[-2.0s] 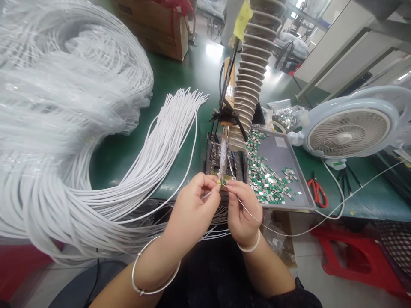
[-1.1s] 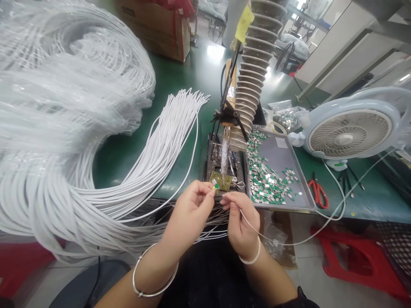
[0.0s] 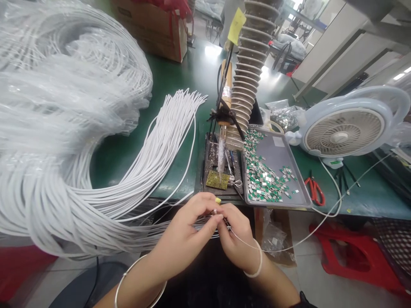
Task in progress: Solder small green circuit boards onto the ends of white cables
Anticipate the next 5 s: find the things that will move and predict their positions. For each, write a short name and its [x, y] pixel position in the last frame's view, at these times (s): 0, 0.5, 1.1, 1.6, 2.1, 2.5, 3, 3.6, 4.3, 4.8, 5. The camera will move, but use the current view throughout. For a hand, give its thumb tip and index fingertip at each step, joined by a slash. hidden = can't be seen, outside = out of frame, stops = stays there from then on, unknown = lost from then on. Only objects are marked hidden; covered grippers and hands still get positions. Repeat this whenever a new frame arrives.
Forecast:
thin solder wire: [295, 246] [334, 259] [331, 235] [329, 240] [305, 244] [300, 245] [299, 247] [297, 240] stops
white cable: [207, 223] [224, 232] [224, 232] [224, 232] hidden hidden hidden hidden hidden hidden hidden
small green circuit board: hidden hidden hidden [258, 179] [231, 192] [227, 192] [226, 191] [223, 187] [224, 182] stops
white cable: [215, 212] [212, 205] [216, 197] [214, 197] [218, 195] [219, 196] [217, 194] [215, 190] [214, 186] stops
left hand: [217, 214]/[223, 213] [218, 206]/[224, 211] [221, 202]/[216, 200] [220, 198]/[215, 202] [221, 195]/[219, 203] [222, 195]/[219, 204] [220, 193]/[217, 202] [220, 189]/[216, 197] [218, 185]/[214, 194] stops
right hand: [219, 218]/[209, 218] [261, 192]/[254, 184] [256, 180]/[252, 176] [260, 180]/[256, 177] [239, 198]/[234, 195] [233, 199]/[228, 196] [236, 205]/[232, 189] [233, 203]/[229, 194] [229, 197]/[223, 189] stops

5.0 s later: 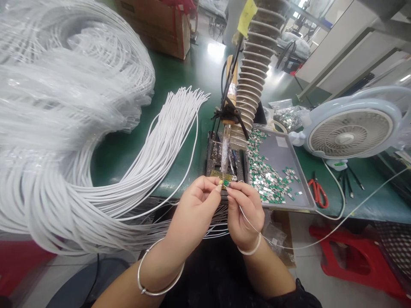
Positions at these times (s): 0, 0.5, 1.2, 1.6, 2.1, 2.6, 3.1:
thin solder wire: [305, 247] [308, 249] [306, 246] [299, 231] [299, 238] stops
small green circuit board: [227, 183] [227, 192] [223, 186] [223, 180] [223, 179] [222, 179] [220, 190]
white cable: [218, 187] [218, 194] [218, 193] [215, 190] [208, 193] [209, 193] [215, 199]
left hand: [222, 187]/[218, 195] [222, 193]/[220, 201] [221, 194]/[220, 199] [221, 189]/[219, 194] [220, 186]/[219, 191] [220, 187]/[220, 192] [218, 199]/[218, 205]
right hand: [231, 199]/[226, 191] [236, 198]/[228, 191] [236, 199]/[231, 189] [234, 198]/[226, 191] [233, 197]/[226, 188] [231, 196]/[224, 189] [231, 207]/[222, 200]

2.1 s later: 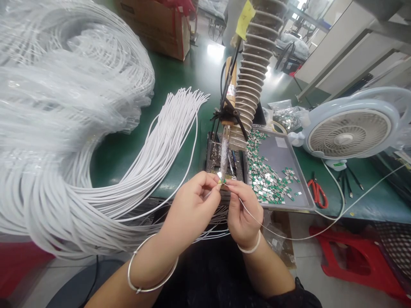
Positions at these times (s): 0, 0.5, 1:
small green circuit board: [222, 180] [222, 179] [219, 191]
white cable: [208, 193] [208, 194] [214, 199]
left hand: [220, 187]/[219, 192] [220, 187]/[219, 192] [218, 199]/[218, 205]
right hand: [233, 197]/[226, 188] [230, 197]/[224, 189] [230, 208]/[222, 201]

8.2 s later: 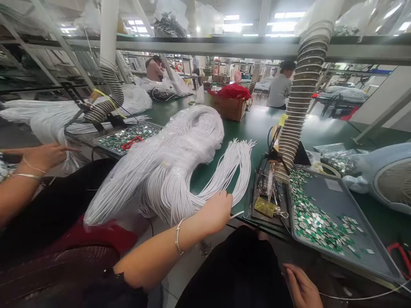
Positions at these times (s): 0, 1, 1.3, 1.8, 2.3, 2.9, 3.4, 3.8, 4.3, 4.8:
thin solder wire: [366, 299] [335, 262] [278, 234] [319, 256] outside outside outside outside hidden outside
bunch of white cables: [232, 200] [211, 257] [232, 253] [239, 231] [250, 277] [236, 260] [308, 299] outside [239, 265] [223, 249]
left hand: [228, 213]/[228, 210] [175, 279]/[190, 268] unknown
right hand: [287, 273]/[282, 267] [253, 243]/[239, 244] [245, 220]/[229, 227] [234, 248]/[219, 238] outside [344, 273]/[331, 284] [356, 285]/[335, 292] outside outside/[350, 293] [307, 261]/[304, 264]

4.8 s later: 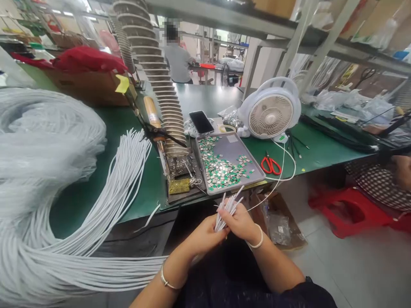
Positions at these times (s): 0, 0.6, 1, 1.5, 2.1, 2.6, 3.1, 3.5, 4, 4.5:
thin solder wire: [276, 186] [300, 203] [272, 196] [279, 179] [277, 192] [269, 175] [275, 189] [264, 182] [261, 184] [262, 187]
bunch of white cables: [135, 270] [131, 263] [131, 260] [131, 256] [133, 253] [136, 251] [137, 252] [133, 255] [128, 258] [128, 256]
left hand: [232, 230]/[227, 233] [219, 218]/[221, 220] [217, 216]/[216, 224] [214, 219]/[220, 222] [213, 219]/[217, 223] [216, 225]/[219, 226] [214, 217]/[219, 220] [216, 218]/[213, 233] [212, 219]/[216, 227] [217, 219]/[220, 232]
right hand: [219, 209]/[220, 212] [240, 214]/[228, 206] [225, 229]/[216, 234] [229, 195]/[226, 193] [231, 202]/[225, 202] [232, 193]/[229, 198] [226, 208]/[223, 214] [218, 208]/[215, 209] [212, 214]/[210, 209] [204, 210]/[202, 205]

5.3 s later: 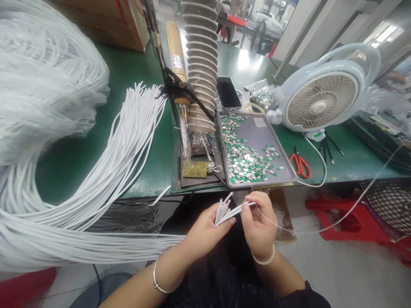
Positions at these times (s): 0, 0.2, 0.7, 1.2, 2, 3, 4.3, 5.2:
thin solder wire: [328, 228] [323, 208] [323, 203] [319, 199] [320, 204] [326, 233] [305, 263] [310, 214]
bunch of white cables: [132, 247] [131, 248] [132, 248] [133, 247] [131, 248] [130, 248] [120, 244] [100, 244]
left hand: [235, 219]/[234, 217] [237, 219]/[229, 221] [231, 218]/[230, 211] [229, 206]/[228, 213] [235, 213]/[232, 215] [236, 218]/[236, 227] [208, 208]/[208, 215] [192, 191]/[192, 195]
right hand: [246, 206]/[245, 201] [247, 204]/[246, 203] [249, 201]/[250, 202] [249, 199]/[250, 201] [242, 205]/[240, 200] [240, 219]/[242, 229] [221, 243]/[205, 229] [237, 167]/[233, 170]

